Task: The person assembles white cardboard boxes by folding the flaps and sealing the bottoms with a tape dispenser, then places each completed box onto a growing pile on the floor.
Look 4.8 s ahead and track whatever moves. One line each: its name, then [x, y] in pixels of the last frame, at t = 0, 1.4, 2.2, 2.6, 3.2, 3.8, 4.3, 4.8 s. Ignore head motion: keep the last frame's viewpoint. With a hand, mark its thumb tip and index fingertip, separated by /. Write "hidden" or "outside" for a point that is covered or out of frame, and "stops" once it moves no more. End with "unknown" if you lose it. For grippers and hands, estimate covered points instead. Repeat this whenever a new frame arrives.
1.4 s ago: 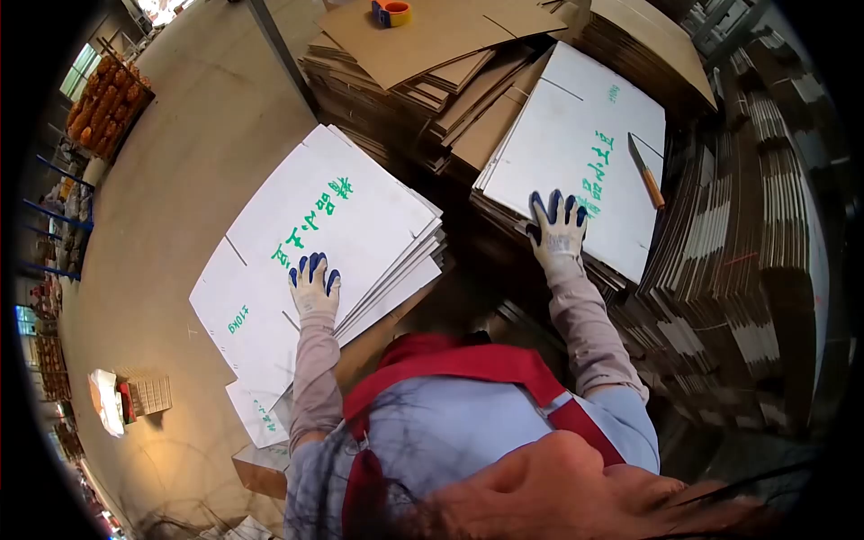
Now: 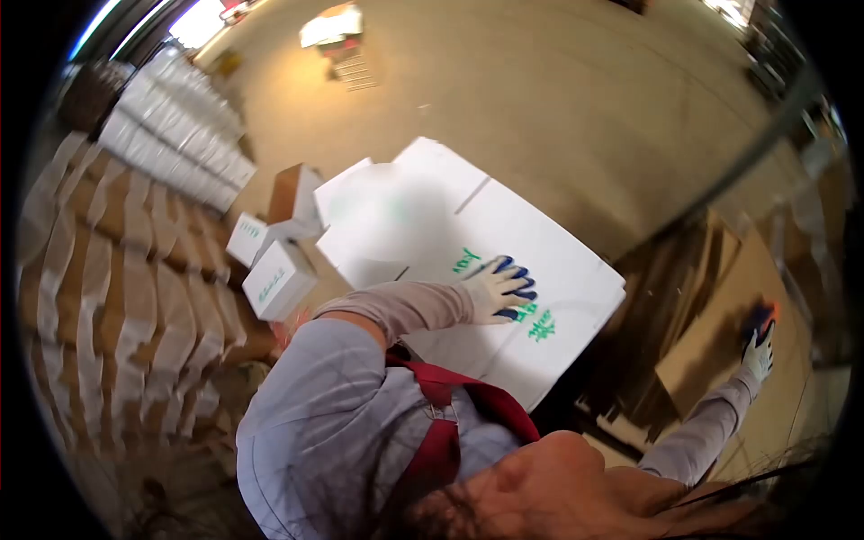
blue and orange tape dispenser: [763, 319] [449, 485] [225, 408] [339, 414] [510, 392] [509, 340] [468, 301] [171, 242]
white cardboard box: [466, 263] [464, 290] [419, 341] [391, 359] [346, 328] [406, 272] [375, 279] [434, 280]
left hand: [509, 319]/[530, 300] [484, 245]/[504, 217] [409, 219]/[442, 220] [359, 413]/[384, 399] [330, 476]/[378, 437] [425, 182]/[419, 148] [323, 63]/[322, 39] [470, 124]/[468, 105]
right hand: [754, 330]/[770, 321] [466, 518]/[488, 513] [634, 326]/[648, 312] [425, 185]/[480, 179] [539, 332]/[576, 315] [535, 300]/[566, 293] [447, 330]/[453, 306] [361, 353]/[398, 277]

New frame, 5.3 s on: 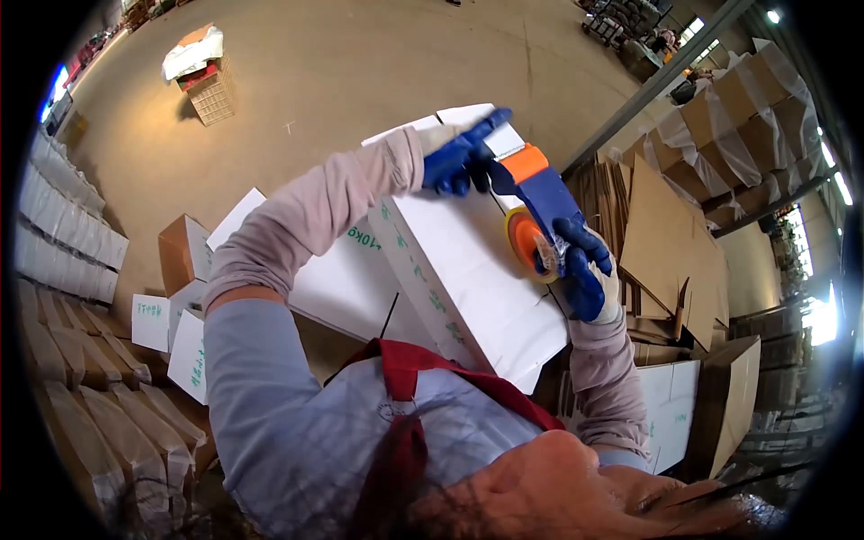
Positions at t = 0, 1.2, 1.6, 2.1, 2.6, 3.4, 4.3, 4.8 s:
blue and orange tape dispenser: [540, 213] [531, 193] [596, 415] [520, 339] [469, 297] [691, 315] [666, 266] [649, 237]
white cardboard box: [473, 256] [458, 248] [475, 254] [387, 232] [168, 243] stops
white cardboard box: hidden hidden hidden [545, 288] [545, 288] [563, 312] [558, 280] [545, 268]
left hand: [502, 122]/[501, 167] [480, 106]/[461, 94] [485, 114]/[458, 99] [356, 82]/[334, 80] [454, 190]/[459, 167] [518, 253]/[544, 241] [617, 380]/[607, 346] [551, 213]/[543, 179]
right hand: [578, 253]/[560, 223] [569, 215]/[542, 192] [620, 452]/[608, 437] [541, 330]/[520, 324] [489, 311]/[476, 297] [707, 330]/[701, 313] [637, 256]/[640, 253] [635, 255]/[638, 250]

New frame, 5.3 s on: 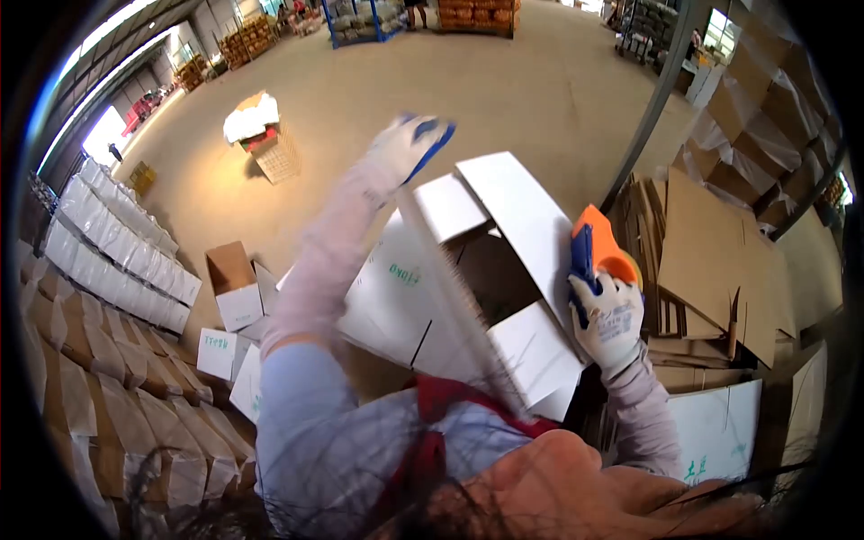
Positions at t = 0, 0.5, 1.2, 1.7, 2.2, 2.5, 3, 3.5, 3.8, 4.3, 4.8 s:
blue and orange tape dispenser: [598, 251] [537, 246] [515, 230] [513, 228] [608, 431] [576, 394] [462, 315] [650, 438] [704, 323] hidden hidden
white cardboard box: [493, 277] [506, 292] [497, 277] [497, 277] [525, 303] [482, 278] [314, 212] stops
white cardboard box: hidden hidden hidden hidden [415, 326] [415, 326] [415, 326] [496, 301] [545, 330] [529, 302] [557, 316]
left hand: [461, 141]/[448, 108] [499, 155]/[484, 147] [484, 179]/[487, 176] [468, 164]/[460, 155] [504, 165]/[481, 161] [430, 160]/[408, 161] [437, 207]/[435, 186] [506, 250]/[518, 234] [497, 269]/[522, 257] [450, 320]/[470, 290] [594, 383]/[576, 353]
right hand: [575, 303]/[574, 280] [567, 286]/[557, 265] [562, 259]/[543, 245] [545, 242]/[529, 227] [627, 467]/[624, 449] [588, 375]/[577, 368] [490, 324]/[478, 319] [664, 453]/[667, 438] [725, 342]/[717, 321] [592, 213]/[606, 207] [628, 270]/[634, 259]

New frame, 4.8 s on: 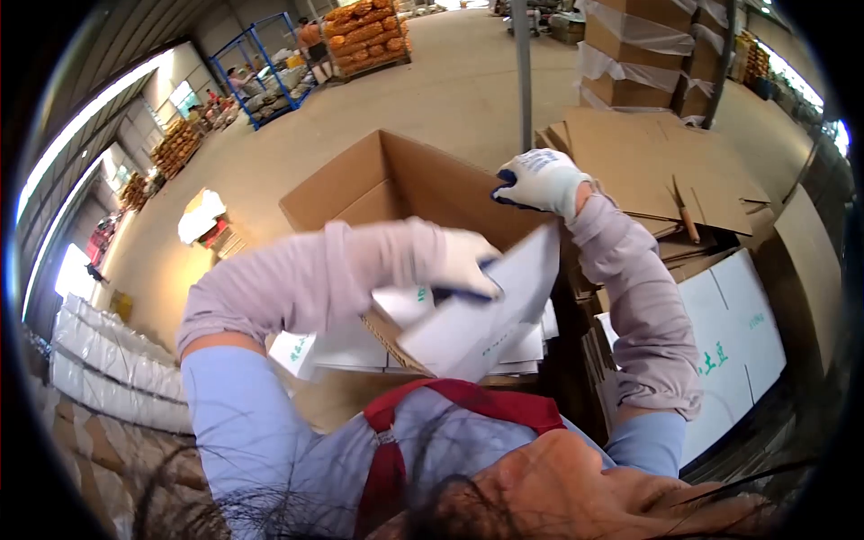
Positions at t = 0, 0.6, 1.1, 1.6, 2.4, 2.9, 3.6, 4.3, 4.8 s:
blue and orange tape dispenser: hidden [499, 163] [454, 206] [402, 226] [379, 220] [587, 373] [344, 307] [543, 360] [618, 196]
white cardboard box: [432, 250] [414, 252] [421, 268] [386, 258] [441, 283] [466, 296] [278, 260] [236, 292] [236, 292]
white cardboard box: hidden hidden hidden hidden hidden [358, 317] [358, 317] [441, 311] [410, 256]
left hand: [498, 295]/[482, 282] [368, 244]/[369, 231] [406, 177]/[391, 169] [367, 190]/[381, 216] [360, 199]/[354, 203] [392, 178]/[378, 178] [195, 190]/[183, 193] [456, 273]/[451, 256] [379, 238]/[393, 214]
right hand: [498, 193]/[509, 185] [478, 210]/[494, 198] [473, 240]/[461, 221] [431, 246]/[427, 242] [399, 220]/[395, 216] [625, 399]/[615, 389] [372, 293]/[365, 289] [556, 370]/[559, 359] [648, 210]/[635, 195]

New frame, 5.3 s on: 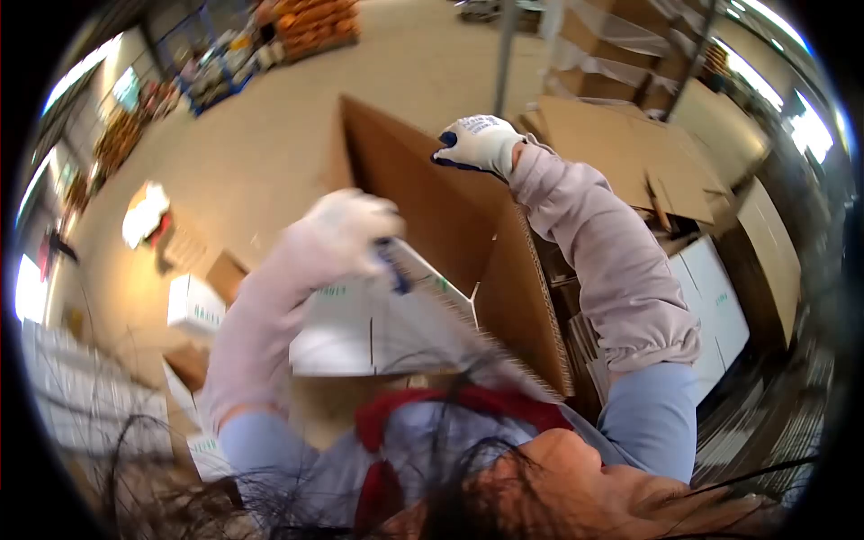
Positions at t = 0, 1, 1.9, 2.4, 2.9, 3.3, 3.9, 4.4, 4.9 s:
blue and orange tape dispenser: [597, 183] [524, 165] [426, 220] [424, 220] [407, 217] [574, 324] [391, 302] [414, 311] [591, 345]
white cardboard box: [445, 250] [469, 252] [421, 265] [397, 263] [429, 280] [451, 282] [286, 291] [199, 310] [199, 310]
white cardboard box: hidden hidden hidden hidden hidden [379, 282] [379, 282] [379, 282] [433, 263]
left hand: [382, 275]/[380, 244] [378, 155]/[356, 138] [373, 155]/[367, 158] [383, 190]/[396, 206] [344, 197]/[334, 201] [383, 168]/[367, 168] [187, 215]/[172, 215] [382, 241]/[371, 217] [419, 249]/[413, 228]
right hand: [444, 157]/[457, 153] [520, 194]/[527, 188] [468, 243]/[450, 236] [474, 246]/[456, 238] [440, 223]/[419, 213] [624, 351]/[606, 342] [409, 293]/[399, 293] [438, 310]/[427, 306] [610, 349]/[604, 338]

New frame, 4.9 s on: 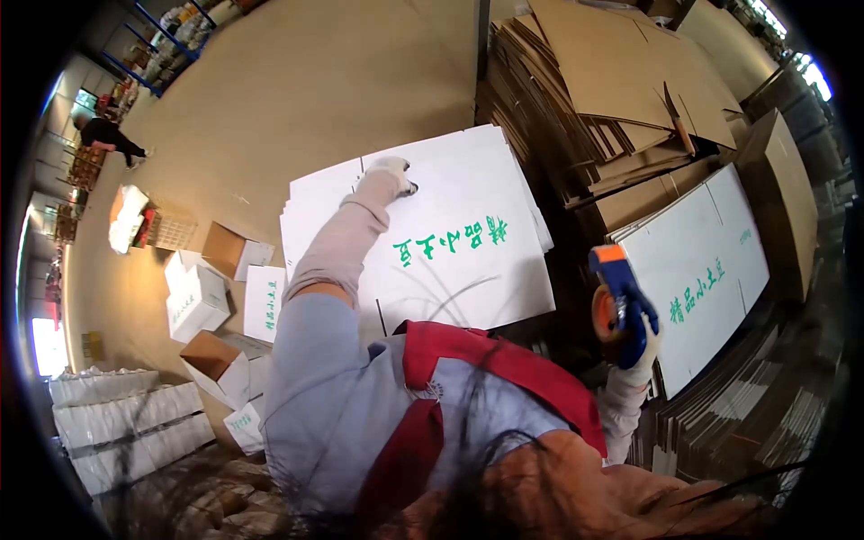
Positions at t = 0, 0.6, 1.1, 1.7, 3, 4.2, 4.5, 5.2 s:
blue and orange tape dispenser: [616, 297] [459, 97] [560, 104] [545, 105] [395, 179] [460, 221] [602, 320] [372, 321]
white cardboard box: [425, 243] [419, 298] [763, 319] [728, 403] [205, 320] [364, 265] [493, 236] [101, 472]
left hand: [412, 186]/[402, 162] [412, 228]/[416, 199] [297, 253]/[301, 228] [465, 248]/[418, 243] [322, 106]/[331, 114] [363, 108]/[344, 112] [357, 105]/[336, 115] [123, 256]/[108, 256]
right hand: [637, 304]/[630, 289] [449, 99]/[457, 96] [557, 131]/[551, 109] [543, 137]/[543, 119] [450, 211]/[429, 197] [533, 255]/[503, 231] [637, 347]/[627, 329] [408, 307]/[385, 301]

